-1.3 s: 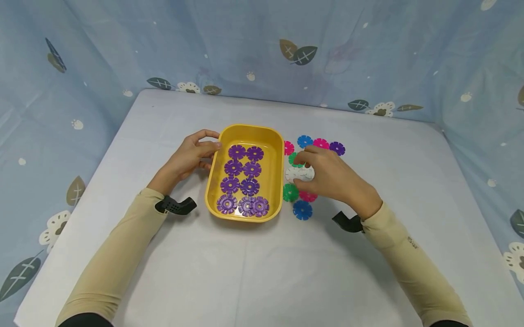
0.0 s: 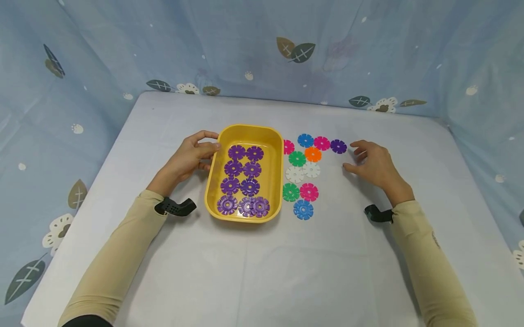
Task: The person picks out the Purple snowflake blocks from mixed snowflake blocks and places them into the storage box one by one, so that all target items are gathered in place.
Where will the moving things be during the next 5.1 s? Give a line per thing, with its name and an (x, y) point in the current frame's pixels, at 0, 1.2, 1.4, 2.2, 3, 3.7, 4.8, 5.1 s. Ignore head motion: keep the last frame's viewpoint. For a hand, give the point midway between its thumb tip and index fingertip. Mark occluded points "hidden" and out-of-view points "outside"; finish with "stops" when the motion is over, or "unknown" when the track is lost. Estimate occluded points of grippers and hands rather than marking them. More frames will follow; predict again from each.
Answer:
purple snowflake block: (338, 146) (337, 144) (337, 144) (340, 147) (344, 146) (318, 145) (263, 165) (260, 173)
right hand: (348, 156) (335, 145) (335, 146) (338, 149) (339, 150) (313, 149) (254, 170) (251, 179)

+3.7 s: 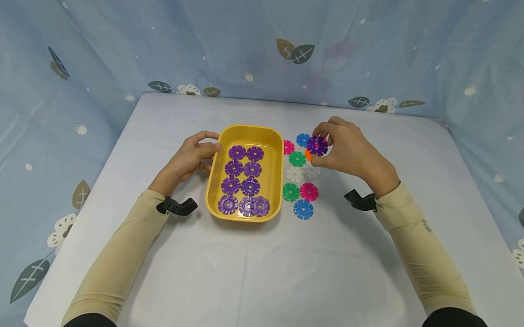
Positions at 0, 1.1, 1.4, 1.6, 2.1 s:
purple snowflake block: (317, 145) (263, 165) (260, 172) (258, 179) (258, 184)
right hand: (312, 150) (254, 170) (251, 178) (252, 182) (252, 187)

